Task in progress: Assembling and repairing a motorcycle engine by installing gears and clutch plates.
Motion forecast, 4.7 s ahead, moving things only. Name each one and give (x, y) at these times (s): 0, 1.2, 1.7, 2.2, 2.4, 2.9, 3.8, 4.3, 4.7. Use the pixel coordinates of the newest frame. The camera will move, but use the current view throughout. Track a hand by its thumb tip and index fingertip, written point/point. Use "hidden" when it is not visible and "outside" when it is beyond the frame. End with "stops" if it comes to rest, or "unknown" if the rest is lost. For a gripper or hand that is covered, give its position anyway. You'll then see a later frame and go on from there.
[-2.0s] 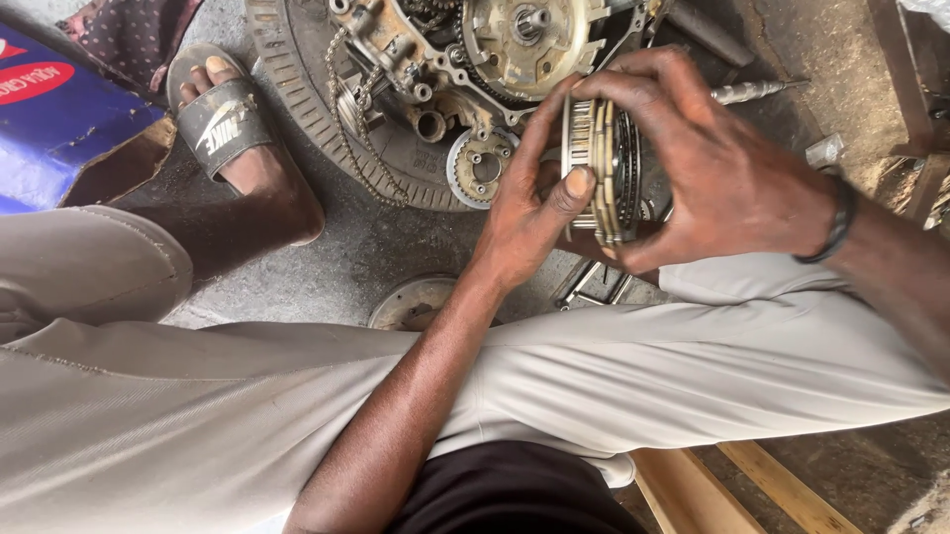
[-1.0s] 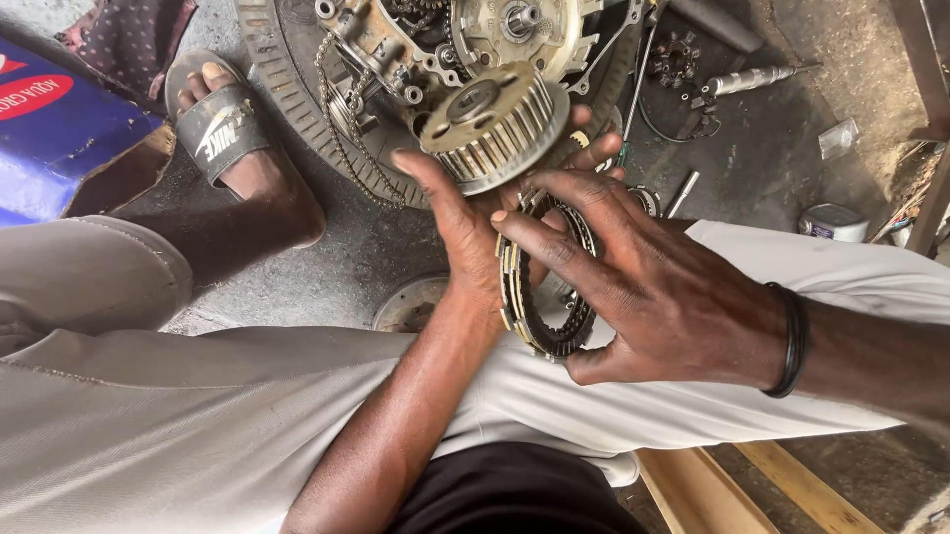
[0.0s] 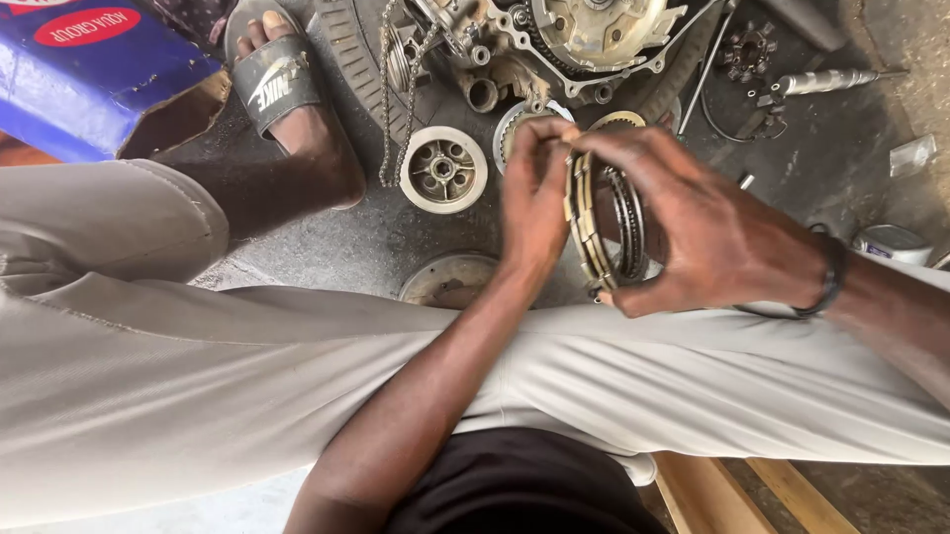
splined metal clutch hub: (442, 169) (407, 209) (447, 201) (527, 184) (519, 170) (613, 195) (539, 127) (562, 130) (572, 145)
stack of clutch plates: (606, 223) (706, 100) (711, 92) (598, 135) (600, 128) (610, 120) (636, 100) stops
dark tabbed clutch friction plate: hidden hidden hidden hidden hidden (690, 200) (520, 130) (543, 133) (551, 145)
left hand: (557, 143)/(563, 134) (442, 239)/(423, 222) (454, 236)/(434, 238) (507, 213)/(519, 206) (484, 192)/(512, 161) (497, 127)/(601, 127) (404, 105)/(492, 33) (457, 104)/(525, 43) (470, 123)/(537, 56)
right hand: (611, 310)/(590, 146) (679, 223)/(731, 22) (693, 132)/(713, 123) (601, 180)/(624, 102) (604, 180)/(635, 94) (650, 340)/(679, 109) (626, 177)/(624, 141) (613, 146)/(614, 127) (753, 165)/(760, 156)

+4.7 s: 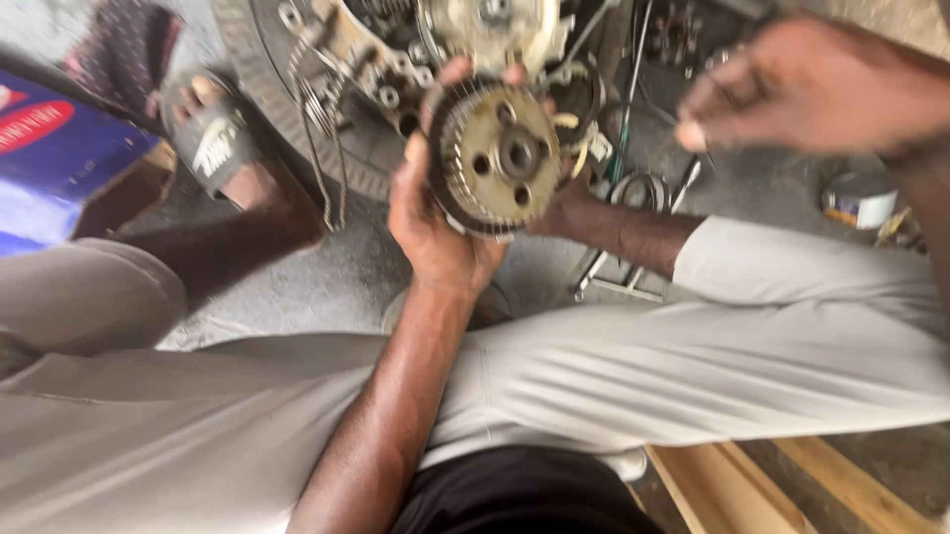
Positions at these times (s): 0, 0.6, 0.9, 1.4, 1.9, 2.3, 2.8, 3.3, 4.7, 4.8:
splined metal clutch hub: (497, 154) (520, 177) (534, 192) (534, 192) (535, 194) (534, 192) (530, 186) (481, 149) (519, 171) (519, 172)
dark tabbed clutch friction plate: (487, 156) (511, 181) (525, 187) (524, 184) (525, 186) (524, 185) hidden hidden hidden hidden
toothed steel clutch plate: (720, 107) (520, 176) (540, 189) (541, 190) (537, 191) (539, 188) (524, 181) (475, 150) hidden hidden
left hand: (406, 149)/(459, 76) (393, 155)/(494, 89) (414, 161)/(518, 101) (407, 162)/(510, 106) (409, 163)/(516, 100) (408, 164)/(509, 107) (399, 166)/(506, 80) (374, 152)/(439, 62) (423, 150)/(491, 87) (413, 142)/(499, 84)
right hand: (690, 141)/(698, 131) (557, 267)/(543, 210) (577, 294)/(515, 150) (578, 294)/(528, 152) (574, 299)/(516, 166) (575, 295)/(520, 155) (572, 287)/(527, 129) (627, 138)/(658, 132) (547, 264)/(554, 239) (543, 276)/(545, 237)

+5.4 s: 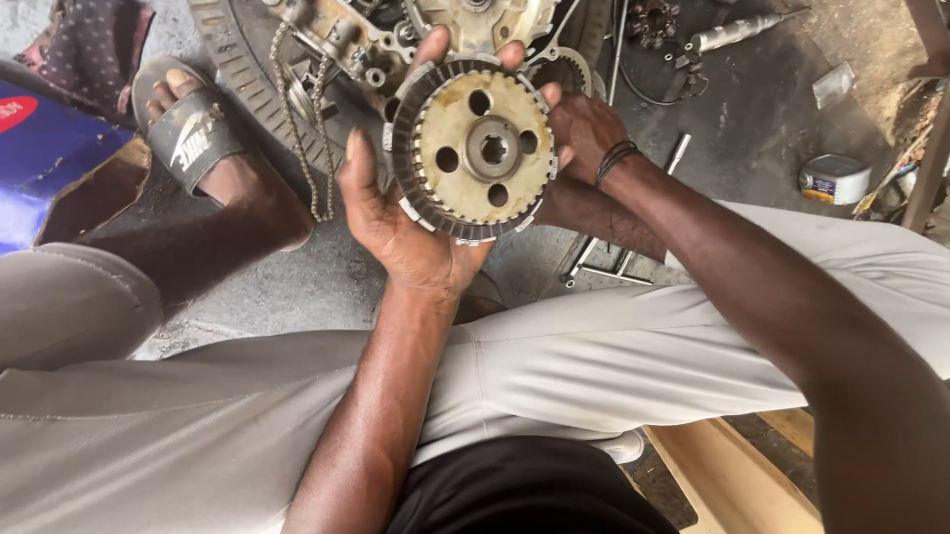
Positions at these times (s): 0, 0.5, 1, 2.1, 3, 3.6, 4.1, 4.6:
splined metal clutch hub: (475, 148) (469, 154) (503, 177) (516, 190) (527, 189) (532, 189) (530, 189) (474, 149)
dark tabbed clutch friction plate: (469, 150) (463, 157) (497, 179) (508, 186) (520, 187) (525, 188) hidden hidden
toothed steel clutch plate: hidden hidden (580, 185) (534, 191) (539, 187) (540, 187) (528, 186) (469, 151)
left hand: (342, 145)/(436, 50) (344, 144)/(427, 52) (421, 159)/(479, 88) (408, 161)/(491, 108) (422, 171)/(490, 123) (425, 164)/(503, 113) (425, 172)/(511, 95) (380, 153)/(448, 66)
right hand: (559, 139)/(558, 132) (553, 125)/(560, 114) (583, 247)/(580, 218) (518, 310)/(469, 153) (543, 299)/(480, 157) (548, 300)/(493, 147) (530, 299)/(489, 146) (636, 109)/(664, 72)

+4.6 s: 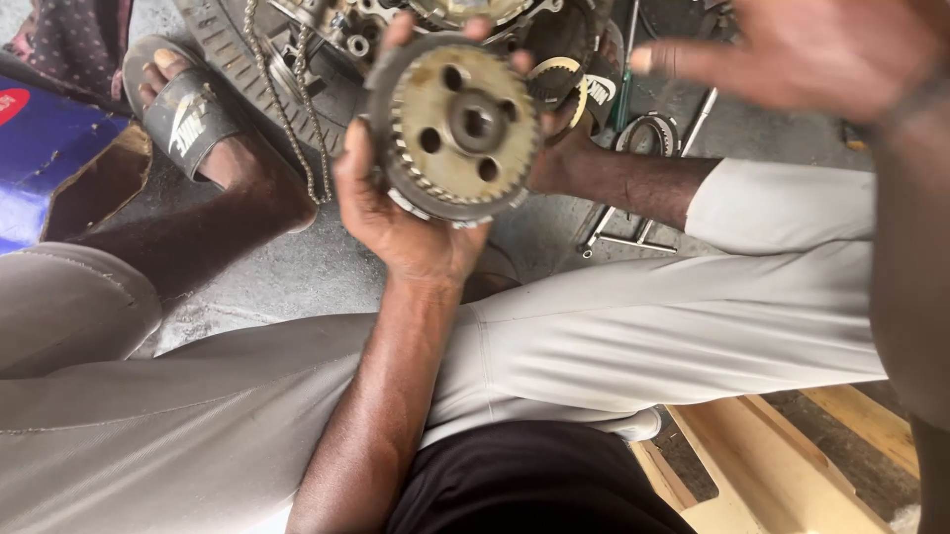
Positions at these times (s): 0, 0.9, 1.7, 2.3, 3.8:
splined metal clutch hub: (457, 128) (464, 126) (461, 120) (438, 110) (495, 149)
dark tabbed clutch friction plate: hidden (619, 36) (453, 124) (433, 113) (483, 147)
left hand: (352, 138)/(424, 35) (369, 131)/(409, 40) (319, 140)/(419, 39) (308, 121)/(394, 38) (374, 147)/(454, 93)
right hand: (642, 71)/(674, 27) (609, 38)/(622, 29) (588, 151)/(603, 116) (542, 134)/(556, 130) (507, 271)/(436, 63)

